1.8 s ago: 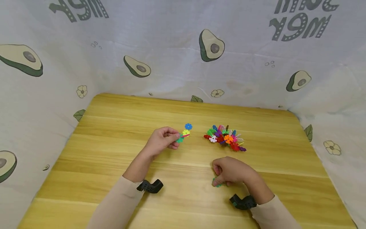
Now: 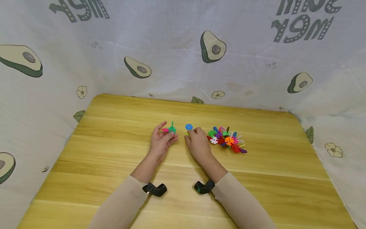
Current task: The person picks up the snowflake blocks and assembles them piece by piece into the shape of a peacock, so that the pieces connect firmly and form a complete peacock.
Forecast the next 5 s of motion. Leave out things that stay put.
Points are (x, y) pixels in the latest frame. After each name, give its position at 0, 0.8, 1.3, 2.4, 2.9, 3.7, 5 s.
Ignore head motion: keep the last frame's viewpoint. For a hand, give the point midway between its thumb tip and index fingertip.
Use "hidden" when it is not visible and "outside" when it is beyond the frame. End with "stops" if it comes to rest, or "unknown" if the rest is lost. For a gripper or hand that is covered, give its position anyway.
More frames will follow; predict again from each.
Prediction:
green and red snowflake block cluster: (171, 130) (174, 130) (168, 129) (169, 133) (170, 136) (174, 142) (174, 142)
green snowflake block: (173, 124) (174, 125) (165, 125) (166, 131) hidden hidden hidden
yellow snowflake block: (184, 134) (180, 135) (175, 131) (176, 129) (178, 130) (175, 130) (174, 132)
blue snowflake block: (189, 127) (189, 127) (185, 132) (182, 133) (182, 135) (179, 134) (179, 133)
large multicolored snowflake block assembly: (226, 139) (226, 139) (226, 139) (226, 139) (226, 139) (226, 139) (219, 136)
right hand: (193, 134) (187, 135) (191, 133) (188, 135) (188, 137) (188, 136) (231, 127)

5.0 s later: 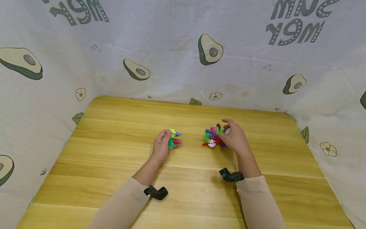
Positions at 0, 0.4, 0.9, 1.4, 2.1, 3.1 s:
large multicolored snowflake block assembly: (217, 136) (215, 137) (214, 136) (208, 130) (197, 131) (190, 135)
right hand: (229, 127) (225, 125) (226, 124) (221, 120) (212, 121) (206, 127)

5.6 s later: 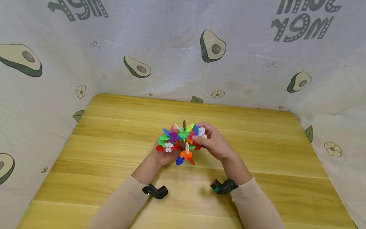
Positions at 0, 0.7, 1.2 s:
large multicolored snowflake block assembly: (183, 141) (189, 134) (190, 133)
right hand: (199, 135) (205, 130) (207, 128)

